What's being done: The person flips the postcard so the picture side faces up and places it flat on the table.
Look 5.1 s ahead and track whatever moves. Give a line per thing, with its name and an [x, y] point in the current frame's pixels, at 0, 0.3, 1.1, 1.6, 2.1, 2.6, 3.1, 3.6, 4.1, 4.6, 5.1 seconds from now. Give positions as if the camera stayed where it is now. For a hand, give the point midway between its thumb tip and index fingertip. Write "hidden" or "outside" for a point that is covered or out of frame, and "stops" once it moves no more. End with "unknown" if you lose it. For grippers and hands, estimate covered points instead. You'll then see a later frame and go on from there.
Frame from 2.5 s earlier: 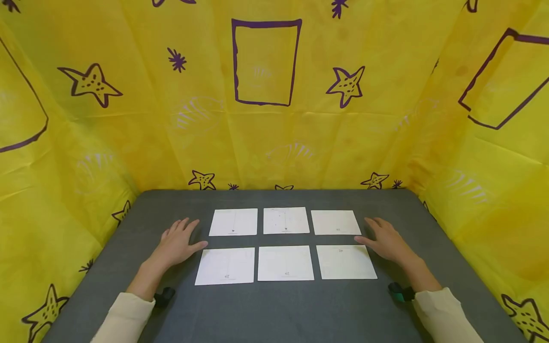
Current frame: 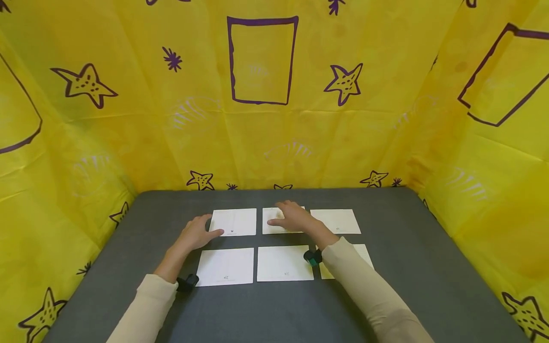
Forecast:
left hand: [212, 225] [212, 226] [211, 229] [214, 229] [215, 228] [204, 230] [201, 229] [206, 227] [207, 220] [204, 215] [204, 215]
right hand: [269, 215] [258, 220] [244, 231] [241, 231] [242, 227] [247, 224] [252, 222] [255, 219] [255, 215] stops

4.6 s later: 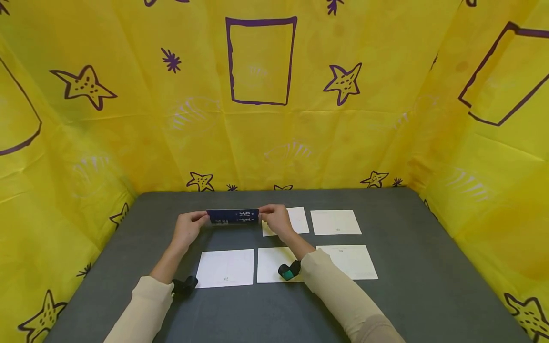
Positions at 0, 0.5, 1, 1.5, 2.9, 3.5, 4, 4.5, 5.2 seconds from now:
left hand: [203, 215] [203, 216] [203, 215] [202, 217] [206, 223] [205, 225] [206, 222] [219, 219] [239, 218]
right hand: [255, 215] [254, 214] [254, 212] [254, 216] [252, 223] [251, 224] [251, 227] [265, 224] [285, 216]

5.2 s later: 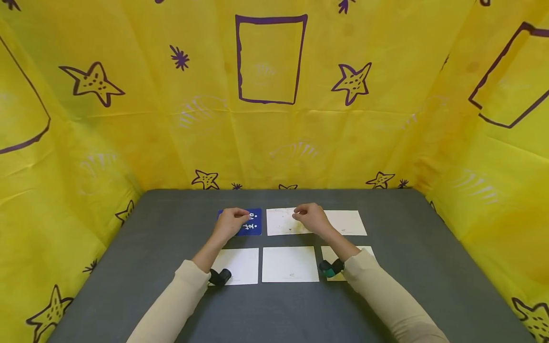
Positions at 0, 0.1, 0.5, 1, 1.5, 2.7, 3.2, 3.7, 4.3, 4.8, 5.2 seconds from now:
left hand: [245, 217] [246, 218] [252, 218] [260, 222] [264, 224] [262, 225] [261, 225] [262, 222] [263, 216] stops
right hand: [291, 216] [293, 216] [301, 215] [306, 218] [304, 222] [308, 221] [309, 221] [310, 220] [310, 215] [312, 212] [312, 211]

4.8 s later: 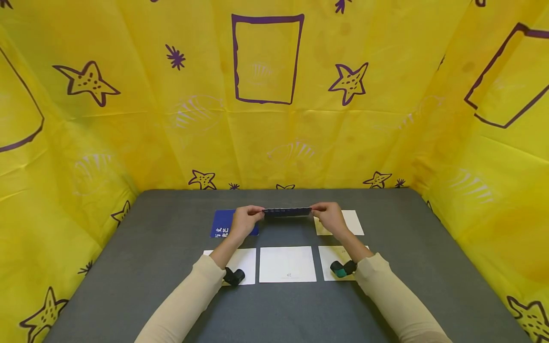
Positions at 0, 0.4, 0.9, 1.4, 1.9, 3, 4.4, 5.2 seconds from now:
left hand: [260, 213] [260, 212] [260, 211] [260, 211] [261, 209] [262, 217] [261, 220] [287, 216]
right hand: [309, 212] [310, 211] [309, 209] [309, 210] [310, 210] [308, 213] [306, 218] [327, 211]

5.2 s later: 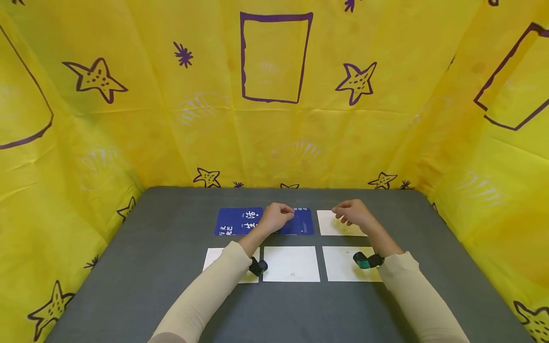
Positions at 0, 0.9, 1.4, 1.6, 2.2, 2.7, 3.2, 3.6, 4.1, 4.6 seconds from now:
left hand: [291, 215] [322, 229] [324, 229] [325, 228] [323, 227] [325, 228] [325, 228] [316, 228] [313, 226] [312, 223]
right hand: [332, 212] [357, 223] [354, 223] [355, 222] [356, 221] [360, 221] stops

